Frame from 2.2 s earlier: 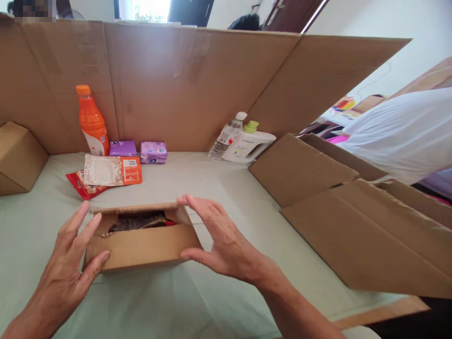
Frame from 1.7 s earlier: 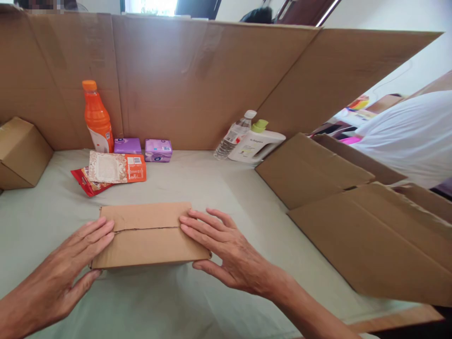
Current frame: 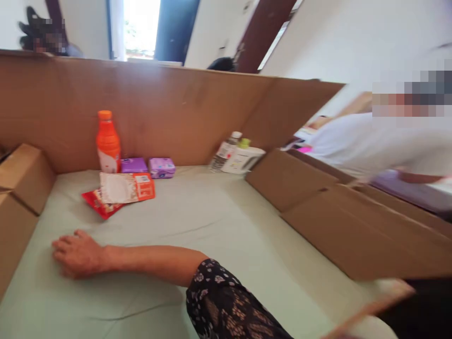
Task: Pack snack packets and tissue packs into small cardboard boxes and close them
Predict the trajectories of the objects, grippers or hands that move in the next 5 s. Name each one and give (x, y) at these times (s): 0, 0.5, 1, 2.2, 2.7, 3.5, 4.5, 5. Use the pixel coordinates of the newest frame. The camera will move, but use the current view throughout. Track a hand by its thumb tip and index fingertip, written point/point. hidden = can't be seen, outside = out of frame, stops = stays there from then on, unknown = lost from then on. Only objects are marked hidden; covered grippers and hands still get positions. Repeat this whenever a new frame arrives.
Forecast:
small cardboard box with taped flaps: (360, 235) (360, 235) (342, 235) (192, 246) (173, 220) (188, 218) stops
white and orange snack packet: (127, 187) (127, 187) (127, 187) (128, 187) (229, 213) (322, 287) (275, 282) (282, 273)
right hand: (57, 267)/(55, 257) (254, 196)/(255, 190) (316, 235)/(321, 231) (141, 195)/(135, 192) (230, 212)/(220, 212) (299, 293)/(280, 270) (293, 306)/(279, 297) (273, 277)/(261, 267)

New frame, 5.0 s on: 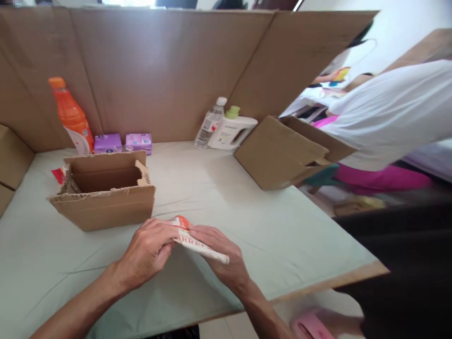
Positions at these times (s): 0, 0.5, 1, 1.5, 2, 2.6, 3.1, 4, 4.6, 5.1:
small cardboard box with taped flaps: (106, 191) (107, 197) (125, 198) (126, 203) (126, 201) (122, 199) (129, 204) outside (18, 164) (23, 158)
white and orange snack packet: (194, 240) (155, 220) (127, 206) (128, 208) (127, 200) (119, 187) hidden hidden hidden hidden
red snack packet: (58, 175) (58, 175) (58, 175) (58, 175) (58, 175) (58, 175) (58, 175) (58, 175) (58, 175) (69, 186)
left hand: (170, 242)/(183, 237) (71, 211)/(79, 196) (74, 219)/(82, 224) (79, 219)/(87, 225) (76, 217)/(77, 206) (88, 203)/(78, 178) (95, 217)/(100, 196) outside (29, 183)/(19, 169) (55, 201)/(41, 189)

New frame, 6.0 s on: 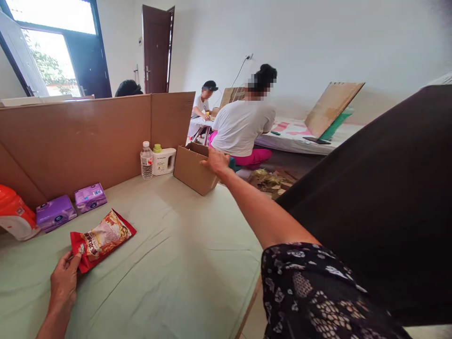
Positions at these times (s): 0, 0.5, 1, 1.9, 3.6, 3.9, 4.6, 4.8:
small cardboard box with taped flaps: (196, 168) (189, 245) outside (73, 331) outside outside (66, 328) (54, 335)
red snack packet: (102, 239) (105, 243) (90, 251) (90, 251) (74, 328) (74, 337) (84, 311) (84, 311)
left hand: (76, 248)/(78, 250) (76, 251)/(76, 251) outside outside outside outside outside outside
right hand: (196, 157)/(198, 153) (205, 252)/(222, 257) (144, 321)/outside (141, 277)/(138, 281) (108, 308)/(107, 306) (96, 324)/(96, 323) (143, 323)/(123, 278) (133, 272)/(121, 234)

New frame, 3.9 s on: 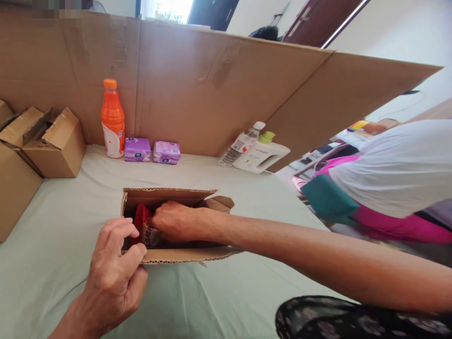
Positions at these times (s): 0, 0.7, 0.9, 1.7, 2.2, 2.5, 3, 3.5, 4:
small cardboard box with taped flaps: (177, 228) (176, 221) (183, 220) (174, 223) (151, 232) (40, 222) (20, 207) stops
red snack packet: (145, 228) (173, 219) (173, 219) (173, 219) (173, 219) (173, 219) (173, 219) hidden hidden
left hand: (132, 253)/(147, 256) (137, 240)/(130, 208) (135, 233)/(124, 200) (129, 243)/(146, 226) (118, 289)/(130, 262) (24, 269)/(22, 249) (41, 277)/(30, 256) (61, 283)/(56, 265) (50, 284)/(50, 263)
right hand: (159, 231)/(156, 231) (215, 258)/(207, 219) (222, 220)/(240, 184) (207, 244)/(196, 213) (199, 235)/(184, 217) (89, 192)/(73, 185) (96, 231)/(88, 221) (96, 250)/(92, 235) (100, 323)/(93, 281)

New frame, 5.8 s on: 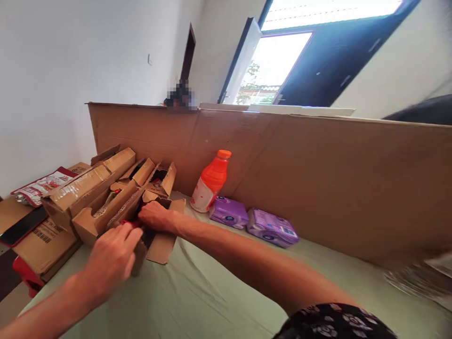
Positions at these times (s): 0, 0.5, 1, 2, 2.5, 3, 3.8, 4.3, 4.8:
small cardboard box: (102, 212) (102, 212) (103, 216) (97, 220) stops
small cardboard box with taped flaps: (145, 235) (137, 229) stops
red snack packet: hidden (211, 173) (237, 240) stops
large clear and red snack packet: hidden hidden hidden (94, 164) (203, 219) (288, 252) stops
red snack packet: hidden hidden hidden hidden hidden hidden (87, 188) (86, 161) hidden
left hand: (122, 247)/(136, 243) (106, 245)/(119, 234) (106, 205)/(103, 201) (82, 158)/(71, 169) (133, 181)/(133, 177) (82, 193)/(81, 196) (91, 191)/(87, 187) (78, 147)/(71, 158) (138, 167)/(137, 168)

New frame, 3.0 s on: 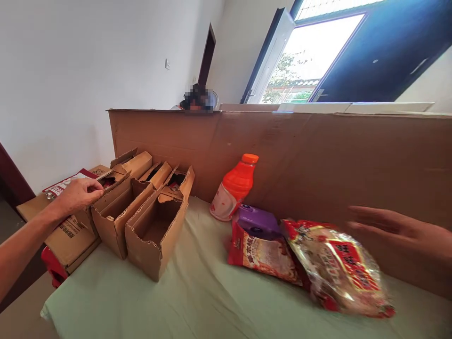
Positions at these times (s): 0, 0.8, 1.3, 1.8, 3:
red snack packet: hidden (107, 188) (111, 163) hidden (323, 237)
left hand: (105, 192)/(104, 195) (112, 191)/(108, 187) (105, 150)/(98, 160) (158, 169)/(157, 170) (161, 194)/(161, 189)
right hand: (337, 220)/(344, 213) (114, 206)/(108, 206) (116, 166)/(122, 149) unknown

